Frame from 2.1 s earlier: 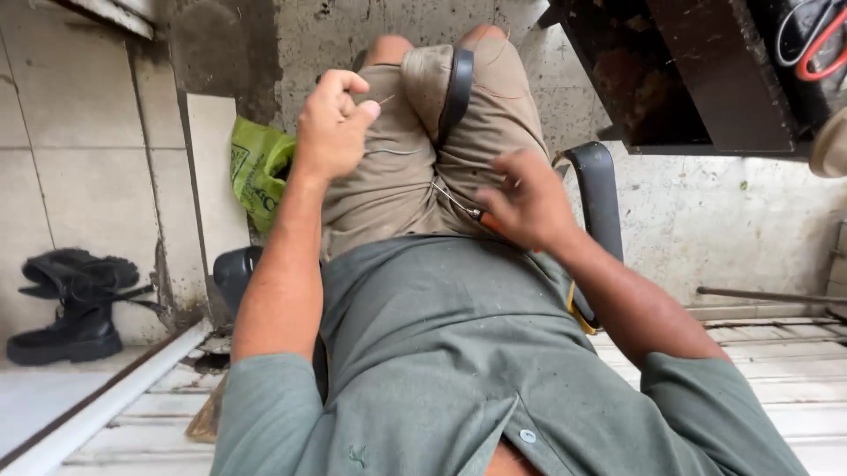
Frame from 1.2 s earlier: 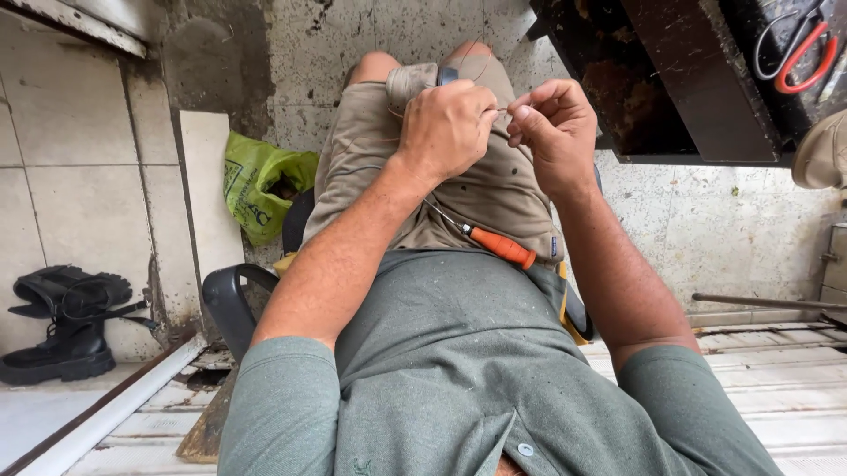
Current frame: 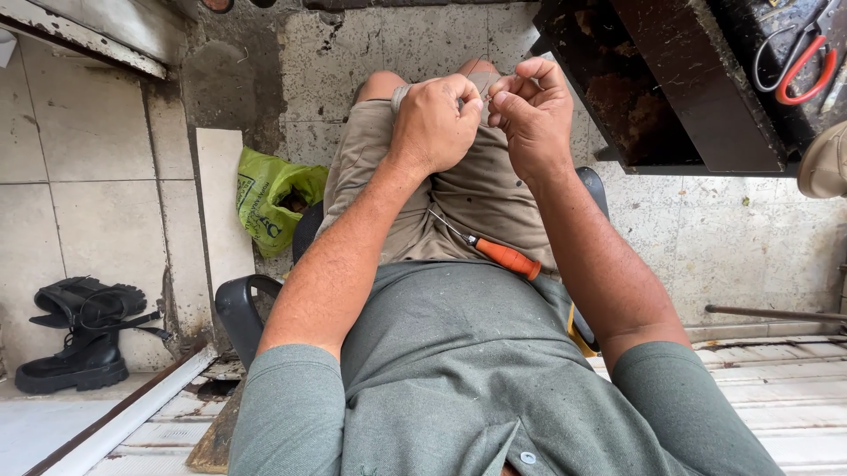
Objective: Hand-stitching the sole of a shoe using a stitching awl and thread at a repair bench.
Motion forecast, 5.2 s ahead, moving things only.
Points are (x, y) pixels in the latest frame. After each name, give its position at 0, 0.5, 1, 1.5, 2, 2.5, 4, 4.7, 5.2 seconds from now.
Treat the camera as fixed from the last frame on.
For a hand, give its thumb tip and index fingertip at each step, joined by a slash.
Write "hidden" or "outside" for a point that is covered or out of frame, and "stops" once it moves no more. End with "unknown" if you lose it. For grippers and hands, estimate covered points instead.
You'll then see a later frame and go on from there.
beige shoe with black sole: (401, 97) (401, 97) (448, 113) (440, 112) (437, 104) (411, 133) (411, 133) (422, 120) (411, 139)
orange-handled stitching awl: (495, 251) (495, 251) (495, 251) (495, 251) (495, 251) (495, 251) (495, 251) (510, 247) (479, 191)
thin brown stitching thread: (486, 95) (481, 93) (483, 121) (488, 133) (488, 121) (482, 108) (491, 130) (464, 114) (464, 114)
left hand: (474, 102)/(471, 112) (464, 99)/(463, 108) (467, 124)/(452, 93) (461, 125)/(444, 94) (460, 135)/(439, 91) (360, 87)/(339, 100) (82, 238)/(42, 246) (439, 145)/(408, 91) (390, 152)/(371, 103)
right hand: (496, 98)/(520, 73) (502, 108)/(516, 80) (507, 171)/(517, 160) (532, 243)/(563, 231) (540, 166)/(567, 170) (538, 107)/(529, 75) (603, 115)/(619, 89) (518, 260)/(520, 244) (490, 209)/(482, 184)

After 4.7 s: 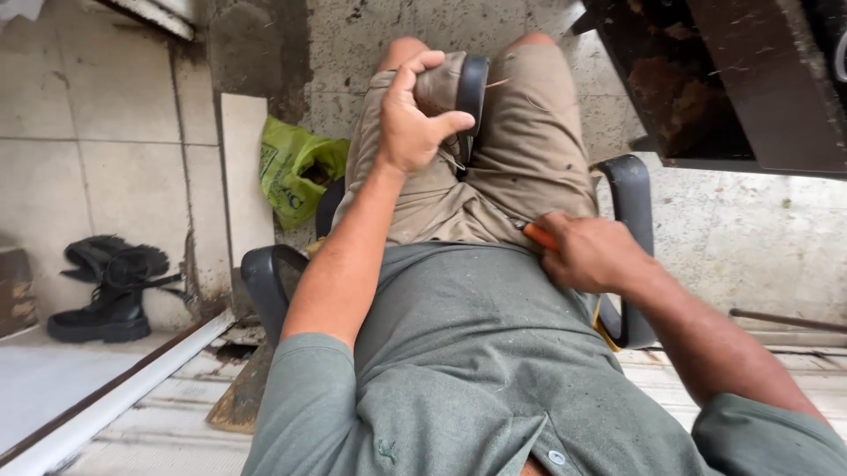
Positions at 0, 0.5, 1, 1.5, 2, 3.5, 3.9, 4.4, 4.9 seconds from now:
beige shoe with black sole: (454, 93) (440, 113) (441, 109) (450, 96) (450, 81) (449, 79) (456, 64) (447, 103) (432, 96)
orange-handled stitching awl: (535, 233) (510, 172) (508, 173) (544, 134) (542, 101) (521, 84) (542, 98) (515, 120) (489, 90)
left hand: (469, 121)/(441, 61) (418, 126)/(401, 72) (419, 124)/(403, 71) (442, 105)/(433, 55) (451, 102)/(442, 57) (448, 103)/(441, 64) (455, 95)/(447, 46) (453, 118)/(438, 74) (434, 107)/(425, 67)
right hand: (542, 247)/(545, 230) (520, 192)/(513, 165) (511, 193)/(510, 166) (558, 148)/(542, 128) (559, 116)/(543, 100) (531, 108)/(522, 94) (575, 111)/(549, 99) (529, 127)/(513, 124) (506, 108)/(491, 102)

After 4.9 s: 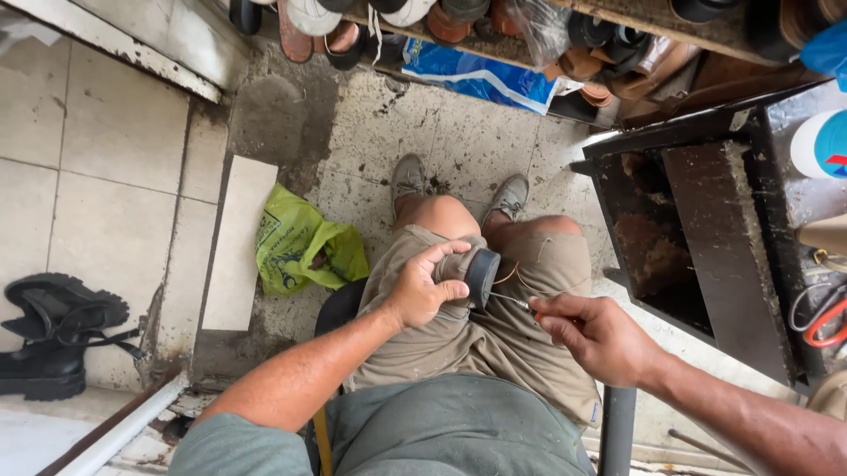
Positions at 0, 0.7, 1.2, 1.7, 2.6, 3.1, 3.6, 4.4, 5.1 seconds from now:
beige shoe with black sole: (470, 272) (472, 270) (472, 265) (466, 268) (524, 278) (536, 301) (527, 304) (555, 342) (526, 291)
orange-handled stitching awl: (532, 307) (529, 297) (526, 298) (511, 294) (639, 325) (609, 329) (598, 322) (643, 333) (636, 331)
thin brown stitching thread: (512, 271) (512, 271) (512, 271) (512, 271) hidden hidden (495, 295) hidden hidden
left hand: (471, 285)/(467, 244) (471, 282)/(471, 244) (469, 281)/(470, 242) (465, 279)/(464, 239) (547, 271)/(523, 223) (547, 329)/(521, 243) (404, 287)/(414, 290) (562, 306)/(568, 296) (533, 288)/(506, 266)
right hand: (543, 322)/(528, 308) (544, 313)/(529, 299) (536, 315)/(524, 300) (520, 310)/(508, 295) (577, 283)/(581, 278) (584, 299)/(578, 291) (582, 299)/(576, 290) (578, 294)/(572, 288) (566, 297)/(570, 286)

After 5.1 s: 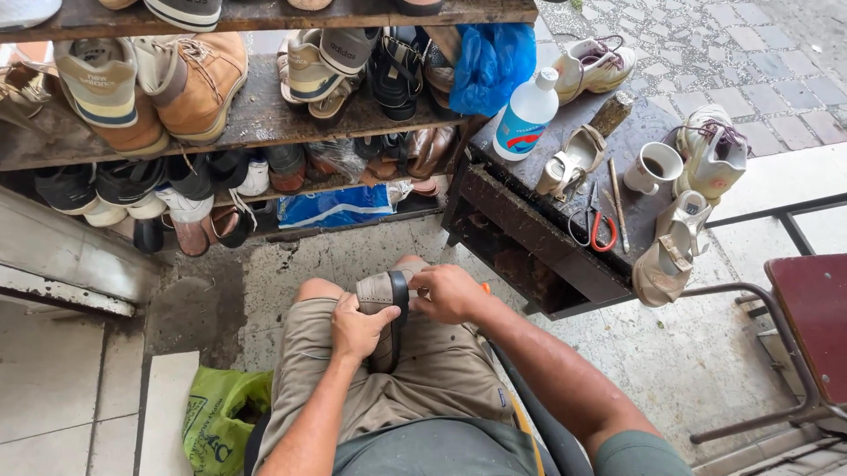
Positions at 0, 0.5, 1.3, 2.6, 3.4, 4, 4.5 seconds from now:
beige shoe with black sole: (385, 309) (389, 308) (387, 310) (372, 295) (361, 298) (357, 298) (354, 306)
orange-handled stitching awl: (453, 286) (458, 287) (482, 289) (436, 414) stops
thin brown stitching thread: hidden hidden (428, 291) (385, 285) (366, 289) (354, 295) (376, 286)
left hand: (395, 308)/(371, 304) (401, 310)/(379, 298) (400, 311)/(376, 295) (405, 305)/(372, 280) (376, 300)/(358, 282) (375, 297)/(355, 284) (366, 313)/(344, 280)
right hand: (412, 297)/(414, 290) (410, 305)/(427, 292) (425, 297)/(460, 289) (409, 284)/(416, 277) (409, 315)/(426, 315) (417, 353)/(434, 352) (390, 283)/(405, 288)

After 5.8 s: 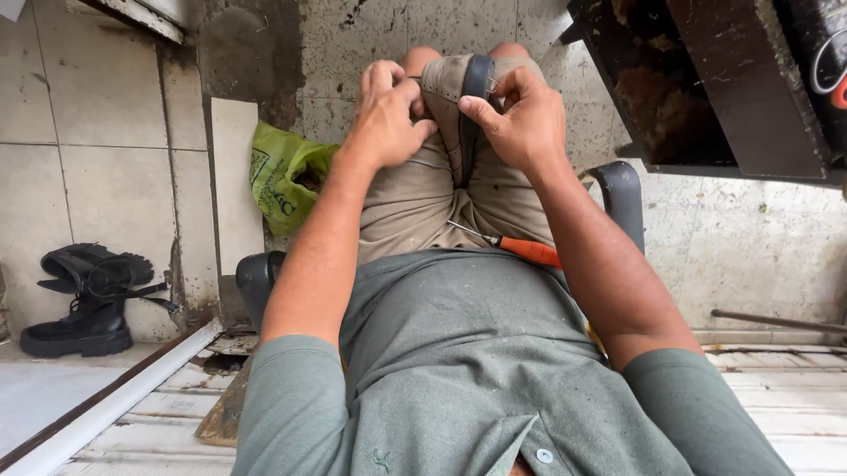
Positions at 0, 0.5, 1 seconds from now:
thin brown stitching thread: (414, 78) (410, 106) (397, 129)
left hand: (435, 127)/(417, 115) (375, 111)/(371, 142) (330, 155)/(330, 187)
right hand: (466, 102)/(502, 101) (467, 105)/(529, 113) (458, 112)/(508, 112)

